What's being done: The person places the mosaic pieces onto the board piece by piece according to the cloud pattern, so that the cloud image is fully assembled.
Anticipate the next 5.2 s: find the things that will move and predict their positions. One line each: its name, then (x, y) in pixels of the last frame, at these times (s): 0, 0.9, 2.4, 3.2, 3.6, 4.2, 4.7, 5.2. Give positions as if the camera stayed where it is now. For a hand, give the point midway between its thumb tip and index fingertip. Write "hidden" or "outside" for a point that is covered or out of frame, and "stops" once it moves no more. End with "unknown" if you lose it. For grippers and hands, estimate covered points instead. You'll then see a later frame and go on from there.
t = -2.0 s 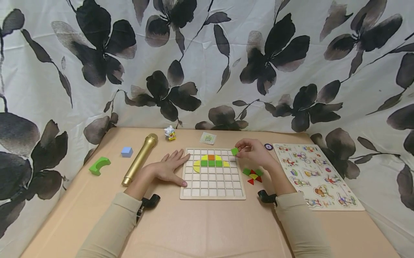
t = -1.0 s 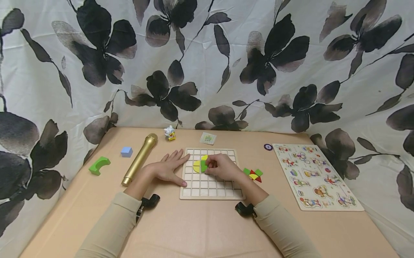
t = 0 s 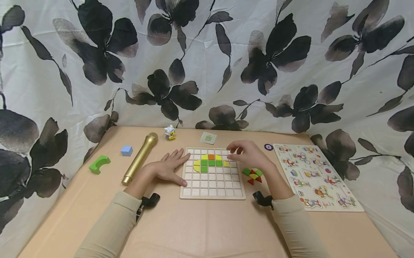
green square tile: (246, 171) (246, 171) (212, 165) (212, 169) stops
right hand: (226, 155) (244, 173) (211, 166) (211, 171) (221, 161) (252, 162) (257, 173) (257, 173)

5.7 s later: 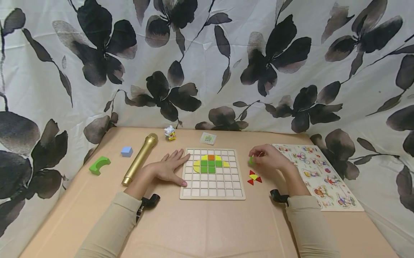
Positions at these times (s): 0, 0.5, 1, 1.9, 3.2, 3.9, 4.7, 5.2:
green square tile: (252, 162) (227, 163) (220, 168) stops
yellow quarter-circle tile: (254, 177) (254, 177) (254, 177) (254, 177) (247, 161) (232, 163) (226, 170) (226, 170)
right hand: (251, 159) (227, 164) (219, 171) (234, 164) (246, 162) (232, 164) (224, 171) (230, 162)

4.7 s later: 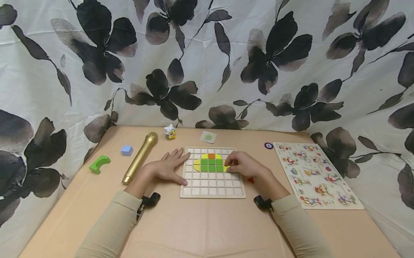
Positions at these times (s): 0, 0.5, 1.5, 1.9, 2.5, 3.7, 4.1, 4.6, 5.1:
red triangle tile: hidden hidden (249, 168) (239, 159) (210, 171) (204, 176) stops
right hand: (225, 169) (230, 161) (249, 169) (238, 161) (208, 173) (218, 164) (242, 165) (254, 178) (252, 173)

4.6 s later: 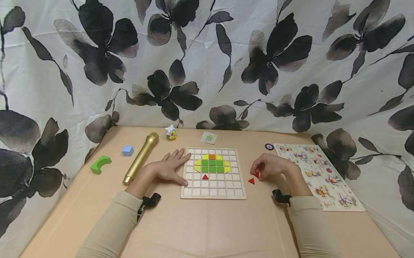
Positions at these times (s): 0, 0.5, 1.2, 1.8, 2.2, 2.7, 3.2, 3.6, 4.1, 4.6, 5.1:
red triangle tile: (256, 175) (254, 171) (239, 158) (217, 171) (213, 177) stops
red triangle tile: (252, 181) (252, 181) (252, 181) (252, 181) (252, 181) (252, 181) (252, 181) (252, 181) (251, 181) (249, 175) (236, 163)
right hand: (255, 178) (253, 174) (239, 160) (216, 173) (212, 180) (212, 179) (215, 175) (240, 168) (250, 183) (249, 178) (238, 164)

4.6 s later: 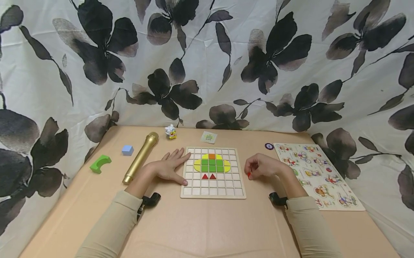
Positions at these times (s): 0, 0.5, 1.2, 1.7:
red triangle tile: (249, 174) (236, 162) (220, 174) (220, 177)
right hand: (249, 178) (237, 163) (219, 175) (219, 178)

